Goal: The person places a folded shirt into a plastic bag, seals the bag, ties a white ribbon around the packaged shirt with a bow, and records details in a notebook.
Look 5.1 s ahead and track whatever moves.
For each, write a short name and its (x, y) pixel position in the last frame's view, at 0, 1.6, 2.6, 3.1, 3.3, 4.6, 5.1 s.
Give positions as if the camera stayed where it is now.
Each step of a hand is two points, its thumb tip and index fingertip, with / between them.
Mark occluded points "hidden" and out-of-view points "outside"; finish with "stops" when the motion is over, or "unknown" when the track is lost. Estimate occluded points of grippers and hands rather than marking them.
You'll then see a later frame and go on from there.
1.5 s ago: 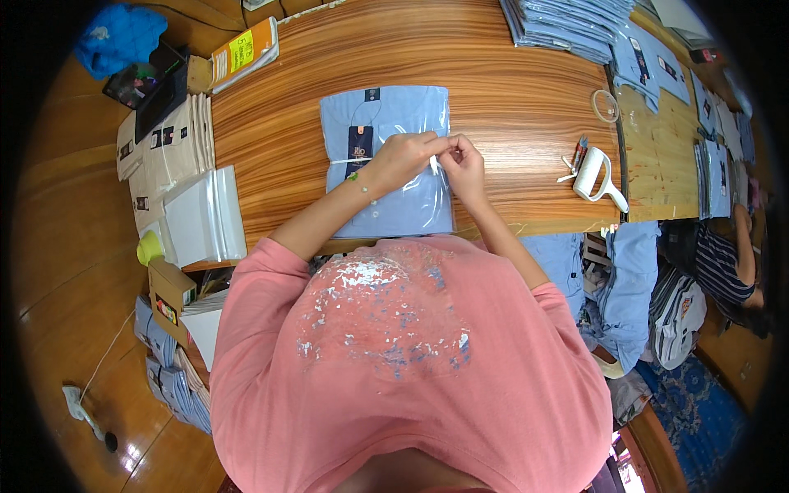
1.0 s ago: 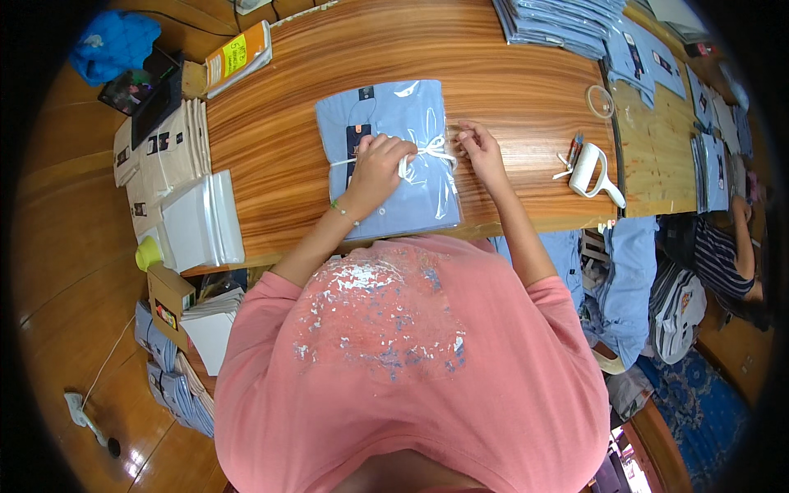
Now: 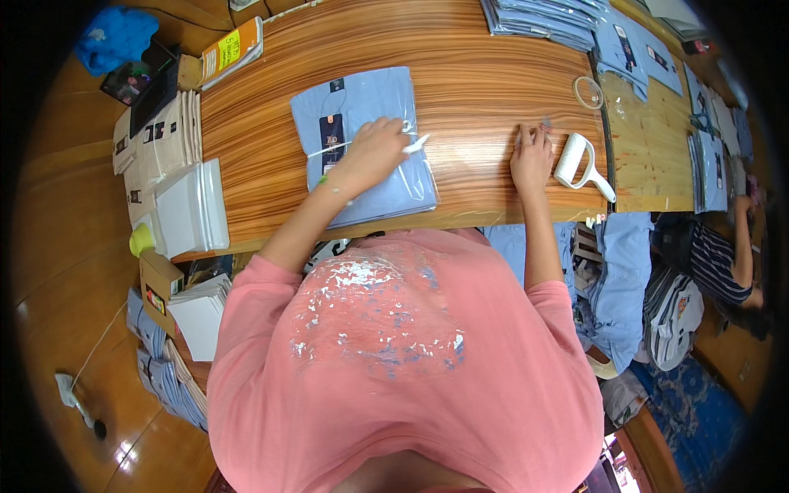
bundle of bagged light blue shirts: (364, 145) (360, 146) (360, 146) (360, 146) (363, 147) (393, 147) (493, 90)
white ribbon: (408, 138) (385, 137) (386, 136) (386, 136) (389, 140) hidden (489, 83)
red thread snips: (544, 129) (390, 171) (506, 133) (529, 130) (529, 130) (529, 130) hidden
left hand: (403, 157)/(401, 149) (383, 164)/(379, 169) (302, 224)/(304, 188) (387, 152)/(384, 126) (389, 156)/(388, 128) (348, 183)/(339, 159) (258, 73)/(250, 57)
right hand: (522, 143)/(537, 126) (392, 152)/(387, 173) (500, 134)/(510, 130) (401, 139)/(396, 131) (412, 142)/(405, 133) (429, 180)/(437, 150) (527, 76)/(538, 72)

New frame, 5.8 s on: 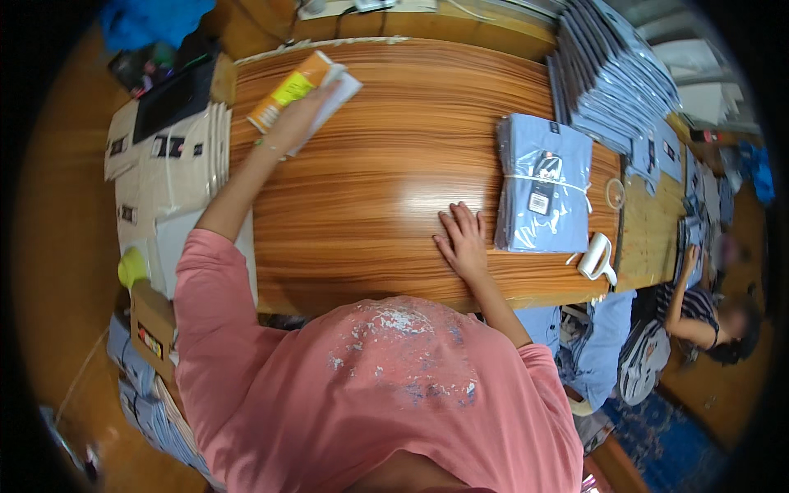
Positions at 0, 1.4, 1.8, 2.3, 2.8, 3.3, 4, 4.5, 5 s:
orange notebook with yellow label: (302, 101) (370, 206) (370, 206) (370, 206) (370, 206) (370, 206) (374, 200) (379, 195) (423, 172)
ballpoint pen: hidden (447, 189) (447, 183) (445, 186) (446, 186) (464, 173) (374, 189) (378, 187) hidden
left hand: (307, 111)/(327, 85) (409, 194)/(396, 157) unknown
right hand: (435, 237)/(441, 213) (421, 173)/(423, 164) (418, 175)/(419, 175) (416, 177)/(418, 175) (418, 177)/(419, 174) (428, 171)/(429, 167) (384, 219)/(389, 198) (390, 215)/(390, 195) (473, 264)/(473, 258)

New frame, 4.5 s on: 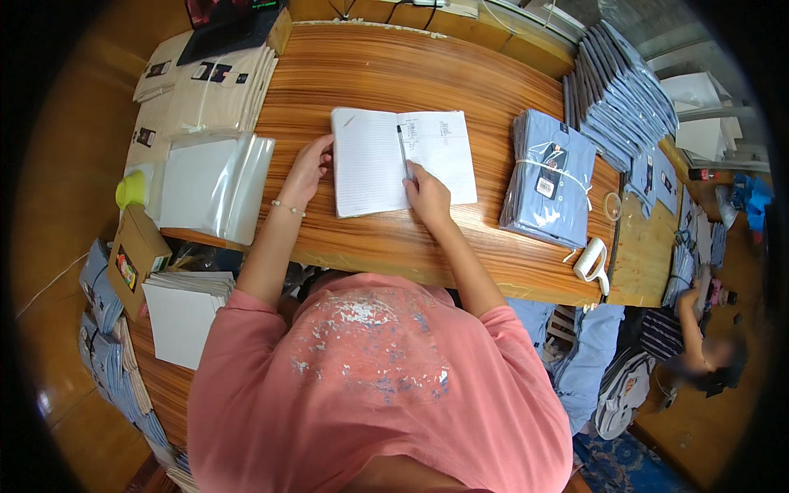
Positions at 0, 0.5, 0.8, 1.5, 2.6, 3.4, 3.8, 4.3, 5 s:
bundle of bagged light blue shirts: (549, 177) (549, 177) (549, 177) (549, 177) (499, 223) hidden hidden hidden hidden
white ribbon: (554, 169) (554, 169) (554, 169) (554, 169) (484, 259) hidden hidden hidden hidden
orange notebook with yellow label: (402, 160) (445, 151) (364, 75) (348, 38) stops
left hand: (331, 135)/(339, 135) (483, 190)/(469, 145) (375, 106)/(387, 91) (477, 129)/(471, 122) (442, 233)/(436, 196) (488, 277)/(496, 245) (454, 244)/(447, 213) (484, 228)/(480, 222) (426, 240)/(417, 238)
right hand: (408, 181)/(411, 164) (479, 242)/(479, 239) (483, 282)/(486, 273) (522, 200)/(543, 187) (523, 262)/(547, 232) unknown

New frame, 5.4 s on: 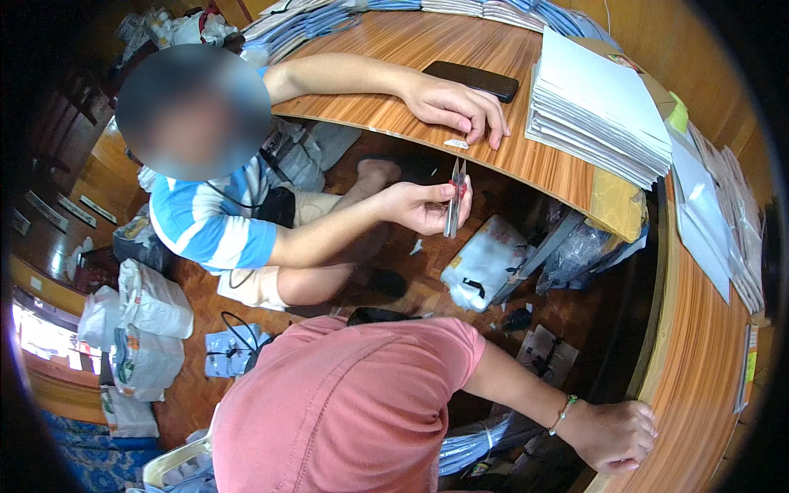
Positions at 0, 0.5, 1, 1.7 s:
left hand: (628, 467)/(623, 459) (650, 462)/(651, 451) (591, 407)/(616, 393) (486, 398)/(495, 394)

